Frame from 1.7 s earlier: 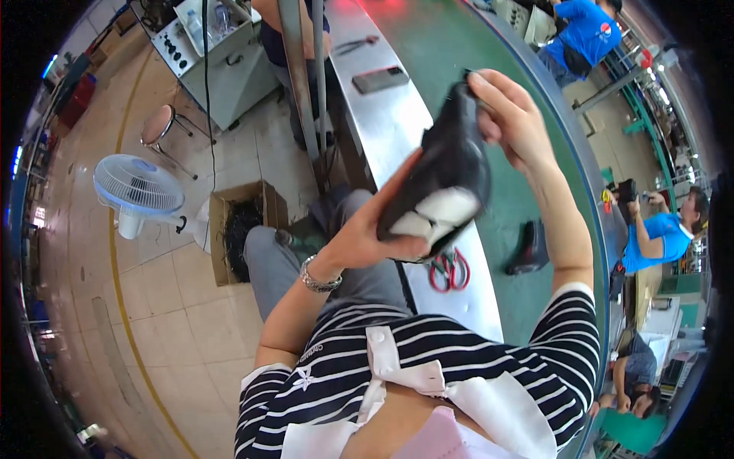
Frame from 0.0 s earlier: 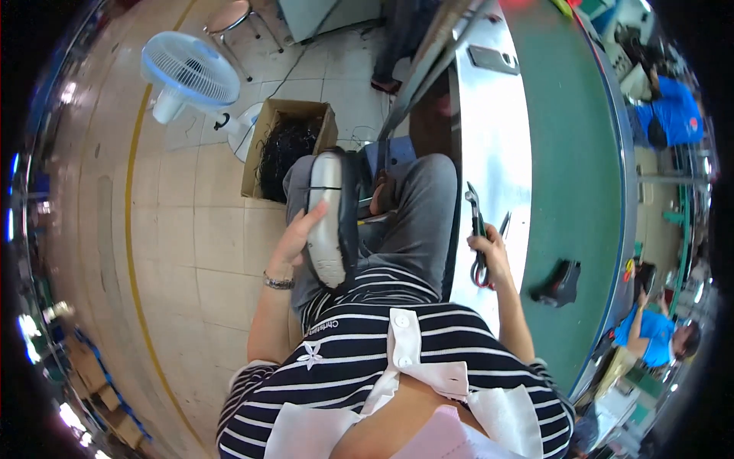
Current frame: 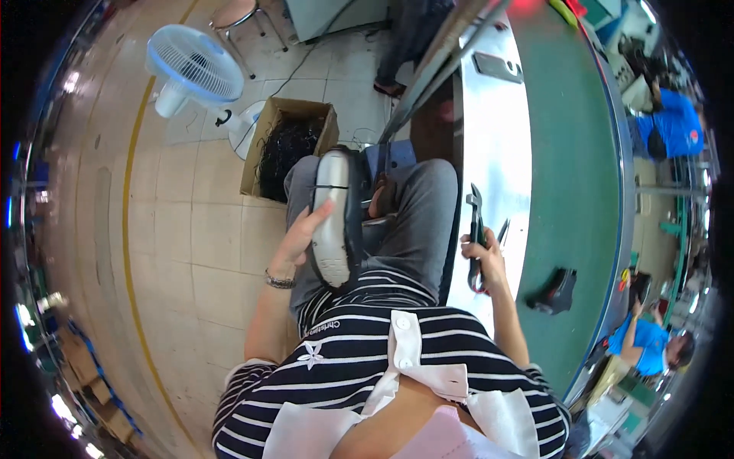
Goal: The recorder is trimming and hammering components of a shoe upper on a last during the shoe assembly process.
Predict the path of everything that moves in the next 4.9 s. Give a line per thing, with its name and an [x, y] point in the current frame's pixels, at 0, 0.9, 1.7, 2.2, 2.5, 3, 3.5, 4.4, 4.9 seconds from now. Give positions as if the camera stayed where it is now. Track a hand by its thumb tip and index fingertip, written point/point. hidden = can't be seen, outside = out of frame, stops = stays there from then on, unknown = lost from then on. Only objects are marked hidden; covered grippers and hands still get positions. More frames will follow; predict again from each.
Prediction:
black ankle boot on a last: [338, 218] [352, 211] [353, 211] [359, 207] [362, 210] [358, 215] [347, 211] stops
green-handled lasting pliers: [476, 227] [381, 183] [386, 141] [362, 159] [381, 132] [366, 173] [480, 201] stops
red-handled scissors: [495, 252] [495, 252] [495, 252] [495, 252] [495, 252] [495, 252] [495, 252] [371, 246] [402, 239]
left hand: [324, 203]/[333, 204] [345, 157]/[352, 145] [346, 155]/[348, 145] [345, 158]/[350, 146] [344, 157]/[349, 143] [342, 169]/[346, 142] [337, 142]/[345, 137] [344, 199]/[327, 181] [347, 182]/[338, 167]
right hand: [465, 245]/[471, 234] [377, 193]/[379, 168] [394, 176]/[384, 130] [377, 181]/[374, 133] [373, 178]/[368, 129] [382, 192]/[369, 152] [475, 218]/[495, 206] [401, 258]/[381, 268] [405, 242]/[407, 258]

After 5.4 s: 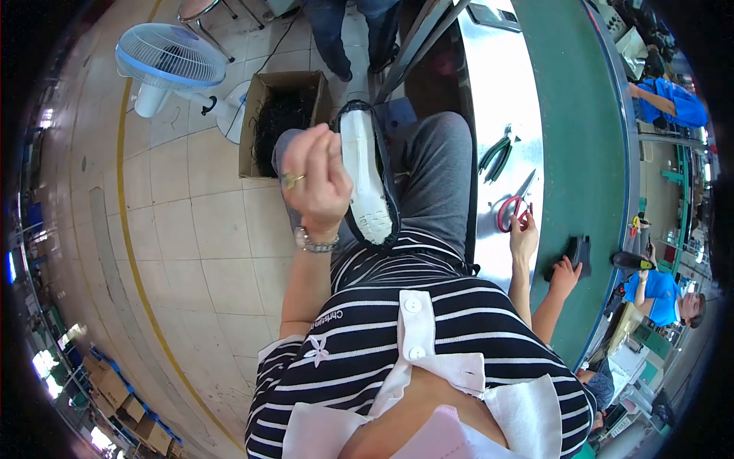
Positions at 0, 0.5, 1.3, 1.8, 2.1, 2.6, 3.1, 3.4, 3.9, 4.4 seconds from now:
black ankle boot on a last: [367, 174] [367, 174] [420, 104] [420, 117] [425, 122] [415, 116] stops
green-handled lasting pliers: [498, 154] [494, 152] [509, 152] [476, 131] [466, 132] [460, 105] [468, 104] [468, 107] [460, 104] [450, 103]
left hand: [331, 137]/[326, 132] [267, 138]/[242, 122] [424, 82]/[414, 75] [420, 141]/[416, 80] [424, 144]/[426, 100] [427, 139]/[425, 102] [429, 137]/[427, 101] [427, 137]/[427, 102] [430, 136]/[428, 106] [400, 132]/[401, 100]
right hand: [513, 214]/[524, 213] [489, 137]/[510, 133] [490, 164]/[493, 137] [453, 134]/[442, 109] [454, 149]/[456, 111] [456, 123]/[454, 87] [460, 119]/[465, 84] [461, 118]/[464, 84] [455, 122]/[458, 85] [451, 127]/[446, 83]

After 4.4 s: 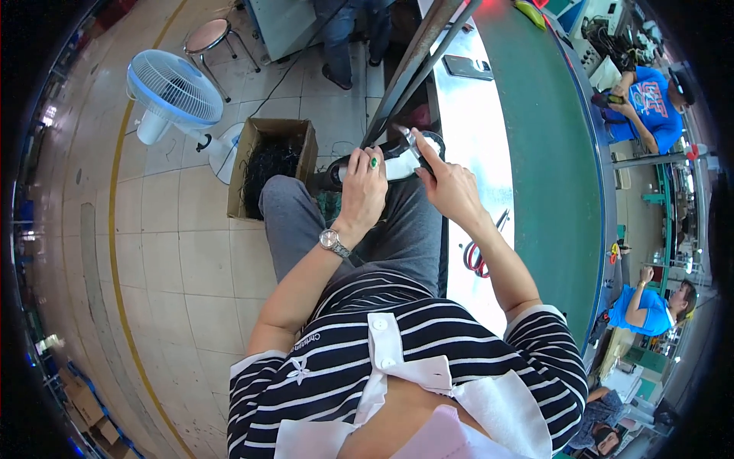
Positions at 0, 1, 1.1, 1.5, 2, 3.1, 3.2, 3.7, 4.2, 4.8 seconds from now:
black ankle boot on a last: [388, 162] [388, 164] [387, 164] [382, 176] [340, 210] [360, 215] [360, 214] [359, 214] [367, 214] [390, 203]
green-handled lasting pliers: [417, 151] [379, 157] [375, 157] [394, 154] [378, 215] [369, 240] [369, 239] [342, 182] [342, 199] [388, 194]
left hand: [377, 179]/[378, 149] [361, 186]/[357, 155] [362, 188]/[356, 154] [359, 197]/[350, 143] [315, 219]/[308, 211] [328, 211]/[338, 196] [333, 206]/[338, 190] [342, 206]/[335, 182] [351, 217]/[338, 188] [360, 233]/[347, 206]
right hand: [422, 174]/[417, 133] [387, 180]/[386, 137] [386, 179]/[382, 137] [403, 168]/[397, 131] [386, 234]/[371, 198] [387, 250]/[353, 225] [386, 252]/[355, 224] [359, 191]/[320, 171] [364, 208]/[326, 187] [403, 216]/[377, 183]

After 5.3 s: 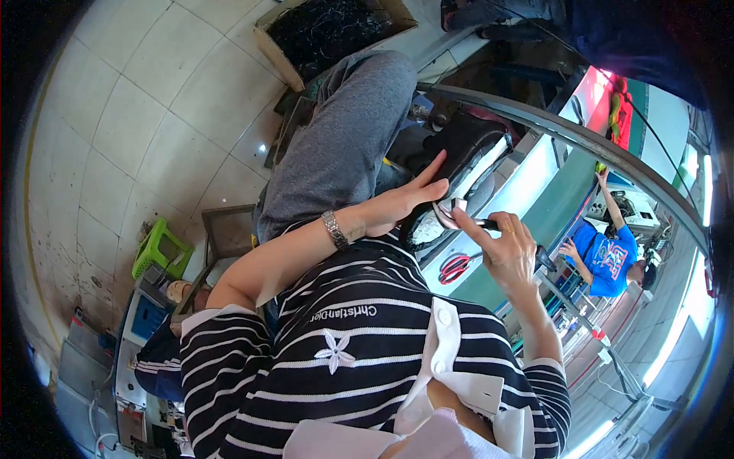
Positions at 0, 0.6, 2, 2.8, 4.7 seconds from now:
black ankle boot on a last: [456, 178] [473, 222] [532, 237] [503, 202] [484, 216]
green-handled lasting pliers: [468, 219] [466, 195] [436, 249] [462, 206] [481, 230]
left hand: [443, 180]/[444, 157] [450, 220]/[444, 150] [417, 232]/[435, 143] [407, 236]/[413, 162] [434, 202]/[416, 95]
right hand: [498, 237]/[457, 214] [477, 225]/[478, 184] [445, 250]/[421, 248] [461, 217]/[460, 182] [482, 200]/[494, 186]

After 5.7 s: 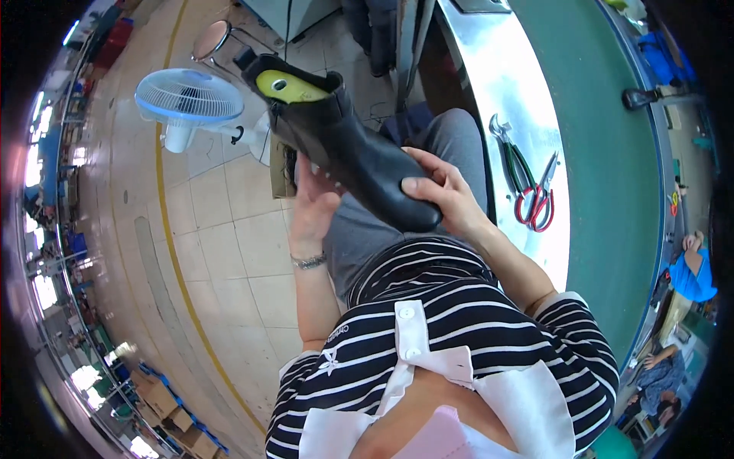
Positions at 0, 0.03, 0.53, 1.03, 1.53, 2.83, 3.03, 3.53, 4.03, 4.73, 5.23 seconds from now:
black ankle boot on a last: [344, 143] [348, 142] [456, 120] [604, 177] [609, 188] stops
black ankle boot on a last: hidden hidden hidden outside outside [569, 60] [525, 119] [395, 160] [358, 197] [368, 181] [362, 177]
green-handled lasting pliers: [510, 155] [510, 155] [510, 155] [510, 155] [510, 155] [510, 155] [510, 155] [510, 155] [509, 140] [405, 147] [391, 145]
left hand: [335, 197]/[315, 140] [346, 199]/[321, 140] [389, 186]/[358, 145] [338, 194]/[306, 173] [340, 188]/[312, 167] [468, 135]/[445, 74] [501, 190]/[490, 88] [416, 218]/[370, 150] [356, 184]/[354, 176] [370, 159]/[365, 155] [352, 131]/[355, 116]
right hand: [405, 190]/[388, 164] [408, 186]/[395, 158] [495, 162]/[485, 151] [592, 196]/[598, 194] [584, 88]/[587, 79] [592, 59]/[584, 49] [533, 80]/[520, 69] [478, 121]/[474, 106] [509, 155]/[513, 143] [416, 157]/[405, 133] [386, 141]/[386, 128]

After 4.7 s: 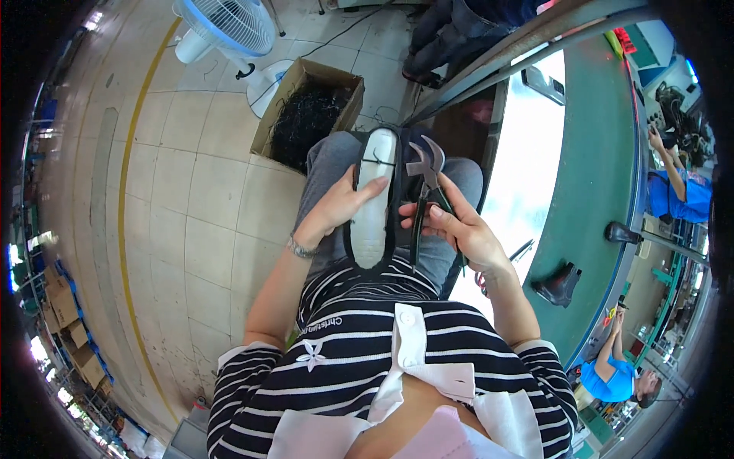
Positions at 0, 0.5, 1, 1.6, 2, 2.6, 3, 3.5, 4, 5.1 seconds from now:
green-handled lasting pliers: [428, 189] [409, 173] [406, 175] [388, 143] [383, 146] [384, 149] [391, 148] [514, 212] [504, 218] [504, 218]
red-handled scissors: [500, 269] [500, 269] [500, 269] [500, 269] [500, 269] [500, 269] [500, 269] [500, 269] [495, 272] [476, 254]
left hand: [382, 178]/[373, 166] [378, 141]/[386, 127] [379, 143]/[386, 127] [378, 135]/[381, 120] [373, 134]/[378, 118] [376, 146]/[381, 121] [372, 147]/[379, 120] [367, 148]/[380, 118] [366, 150]/[365, 120] [357, 161]/[358, 159]
right hand: [433, 205]/[429, 172] [412, 174]/[411, 156] [411, 194]/[416, 160] [414, 163]/[409, 118] [410, 164]/[401, 114] [403, 160]/[392, 114] [417, 168]/[409, 124] [500, 222]/[523, 214] [482, 279]/[483, 273] [468, 245]/[473, 244]

